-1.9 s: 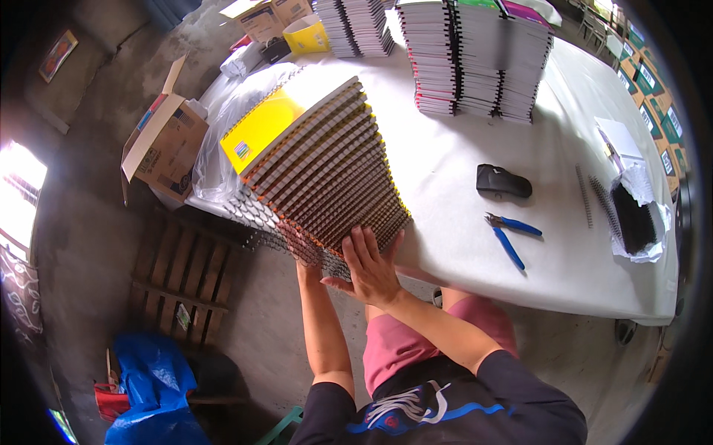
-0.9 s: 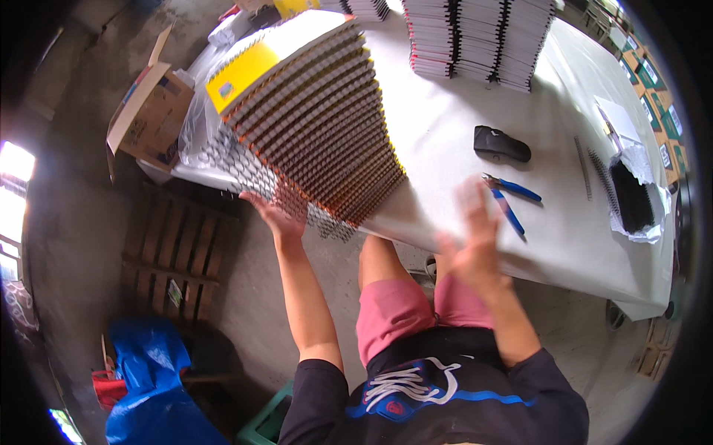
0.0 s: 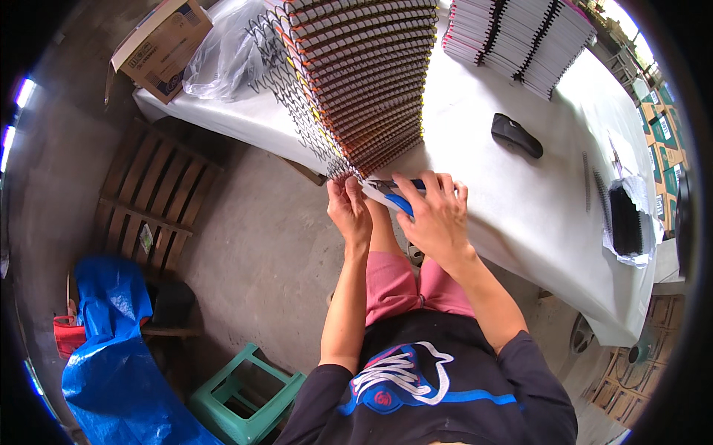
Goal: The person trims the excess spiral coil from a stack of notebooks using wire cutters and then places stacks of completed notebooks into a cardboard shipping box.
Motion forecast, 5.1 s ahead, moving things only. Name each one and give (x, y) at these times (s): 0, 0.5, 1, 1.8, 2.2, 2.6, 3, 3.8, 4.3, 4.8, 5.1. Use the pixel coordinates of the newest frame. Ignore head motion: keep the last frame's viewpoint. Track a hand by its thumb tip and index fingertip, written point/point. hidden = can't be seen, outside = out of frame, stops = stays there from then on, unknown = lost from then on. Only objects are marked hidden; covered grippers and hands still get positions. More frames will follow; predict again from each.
blue-handled wire cutters: (394, 192) (383, 189) (383, 188) (383, 185) (388, 185) (383, 184) (386, 183) (381, 180) (375, 179) (387, 178) (374, 174)
bunch of black coil offcuts: hidden hidden hidden hidden (346, 203) (345, 198) (345, 202) (328, 192) (323, 196) (333, 190) (326, 190)
left hand: (348, 176)/(352, 180) (345, 177)/(352, 185) (345, 176)/(351, 184) (344, 183)/(350, 186) (345, 187)/(345, 184) (346, 187)/(345, 178) (329, 191)/(340, 186) (339, 174)/(338, 169) stops
right hand: (404, 207)/(399, 176) (393, 201)/(392, 178) (387, 197)/(396, 180) (385, 195)/(395, 175) (401, 195)/(402, 179) (386, 194)/(392, 171) (390, 195)/(396, 175) (391, 185)/(393, 167) (382, 188)/(383, 161) (388, 189)/(393, 158) (382, 186)/(385, 160)

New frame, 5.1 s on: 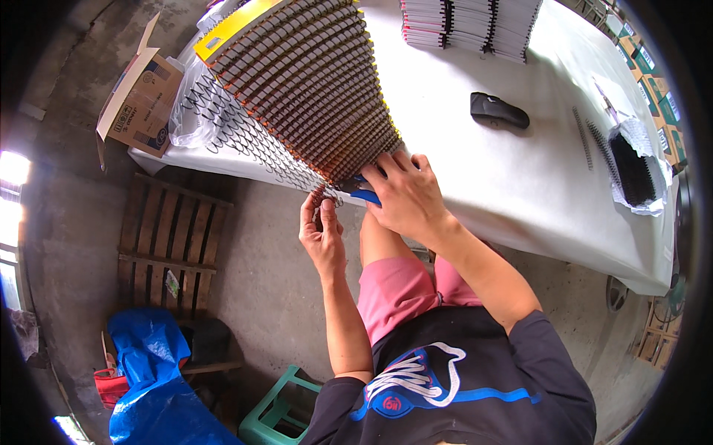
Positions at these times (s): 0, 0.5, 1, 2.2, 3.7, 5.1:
blue-handled wire cutters: (360, 188) (363, 189) (362, 185) (433, 181) (359, 187) (359, 182)
left hand: (325, 201)/(321, 189) (323, 202)/(327, 191) (297, 194)/(312, 196) (384, 236)/(387, 237) (315, 184)/(320, 186) (318, 187)/(321, 181)
right hand: (372, 197)/(369, 172) (377, 197)/(375, 177) (372, 194)/(367, 165) (428, 194)/(428, 168) (374, 198)/(367, 169) (363, 193)/(367, 172)

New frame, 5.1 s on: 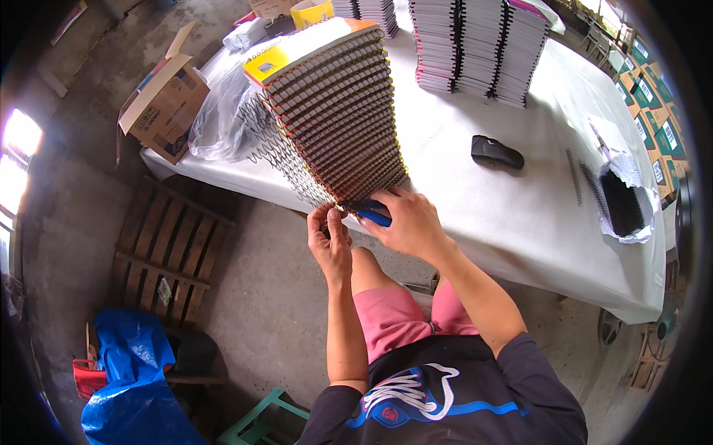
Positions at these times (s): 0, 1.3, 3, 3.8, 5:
blue-handled wire cutters: (368, 210) (363, 207) (363, 198) (403, 196) (435, 217)
bunch of black coil offcuts: (325, 227) (314, 220) (323, 220) (302, 226) hidden
left hand: (330, 210)/(333, 206) (322, 199)/(318, 189) (305, 197)/(315, 189) (282, 215)/(295, 206) (321, 262)/(320, 264)
right hand: (370, 220)/(375, 201) (373, 218)/(372, 200) (365, 208)/(368, 179) (399, 208)/(401, 183) (438, 228)/(441, 198)

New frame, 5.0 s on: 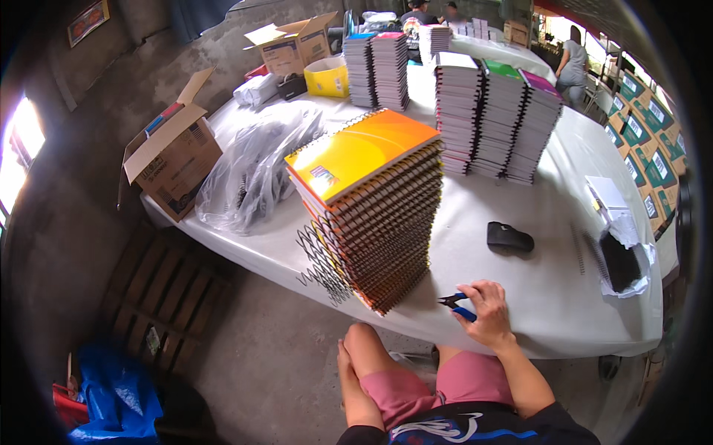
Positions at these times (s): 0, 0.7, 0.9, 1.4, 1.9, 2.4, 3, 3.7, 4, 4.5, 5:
blue-handled wire cutters: (458, 305) (452, 317) (417, 308) (392, 291) (403, 293) (395, 285) (411, 283) (388, 281) (403, 284) (390, 280) (403, 279)
bunch of black coil offcuts: hidden hidden hidden hidden hidden hidden (359, 292) (353, 293) (341, 299) (334, 291) (335, 292)
left hand: (334, 335)/(332, 336) (354, 337)/(334, 303) (357, 288)/(333, 265) (344, 275)/(342, 266) (344, 276)/(339, 262) (347, 275)/(342, 262) (348, 280)/(347, 263) (342, 283)/(345, 267) (323, 286)/(337, 277) (343, 271)/(344, 257) (344, 273)/(343, 257)
right hand: (460, 315)/(465, 288) (450, 326)/(455, 297) (418, 318)/(419, 288) (394, 303)/(400, 276) (401, 301)/(410, 277) (393, 292)/(403, 274) (407, 295)/(414, 264) (390, 290)/(398, 267) (398, 294)/(406, 266) (391, 290)/(398, 263) (401, 289)/(409, 260)

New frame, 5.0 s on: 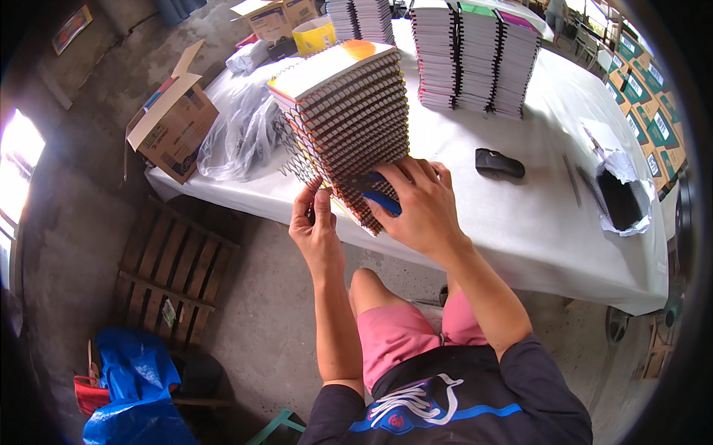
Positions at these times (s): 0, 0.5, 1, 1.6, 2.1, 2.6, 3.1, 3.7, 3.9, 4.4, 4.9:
blue-handled wire cutters: (377, 191) (365, 192) (366, 187) (361, 186) (368, 182) (360, 181) (365, 177) (401, 184) (467, 213) (458, 241) (407, 183)
bunch of black coil offcuts: (313, 212) (315, 213) (311, 214) (304, 204) (303, 204) (309, 204) (301, 208) (287, 208) (238, 180) hidden hidden
left hand: (319, 190)/(318, 179) (317, 193)/(320, 181) (286, 189)/(298, 180) (310, 182)/(305, 167) (310, 180)/(307, 166) (311, 182)/(312, 168) (311, 181)/(299, 161) (268, 191)/(275, 179) (223, 169)/(229, 161) (212, 115)/(214, 115) (308, 170)/(287, 150)
right hand: (376, 203)/(379, 171) (368, 201)/(371, 178) (368, 197)/(368, 165) (366, 193)/(372, 174) (373, 194)/(372, 161) (361, 190)/(365, 165) (372, 188)/(370, 153) (395, 194)/(401, 171) (453, 220)/(463, 204) (456, 248)/(458, 222) (409, 197)/(410, 158)

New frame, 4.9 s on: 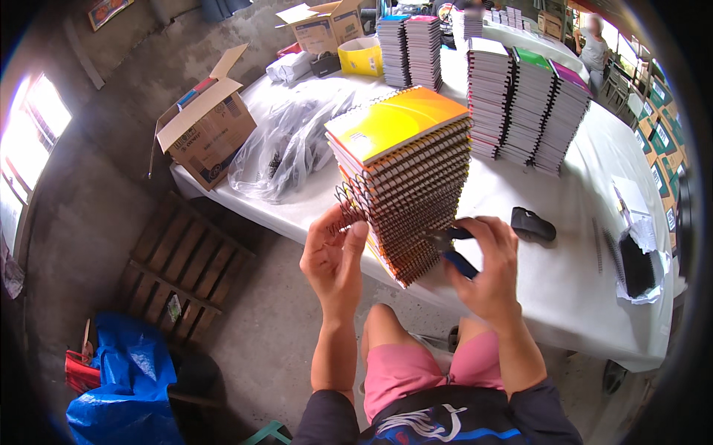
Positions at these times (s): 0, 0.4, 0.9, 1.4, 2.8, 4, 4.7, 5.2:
blue-handled wire cutters: (453, 248) (417, 239) (413, 236) (424, 230) (410, 221) (491, 267) (487, 261) (427, 207)
left hand: (361, 227)/(340, 200) (351, 220)/(325, 193) (355, 223)/(343, 206) (356, 225)/(342, 213) (348, 198)/(352, 201) (237, 201)/(246, 191) (285, 187)/(295, 153) (351, 197)/(334, 167)
right hand: (451, 261)/(461, 225) (421, 254)/(431, 216) (410, 246)/(426, 227) (422, 245)/(436, 210) (409, 229)/(425, 209) (483, 274)/(490, 247) (485, 272)/(495, 241) (425, 227)/(438, 180)

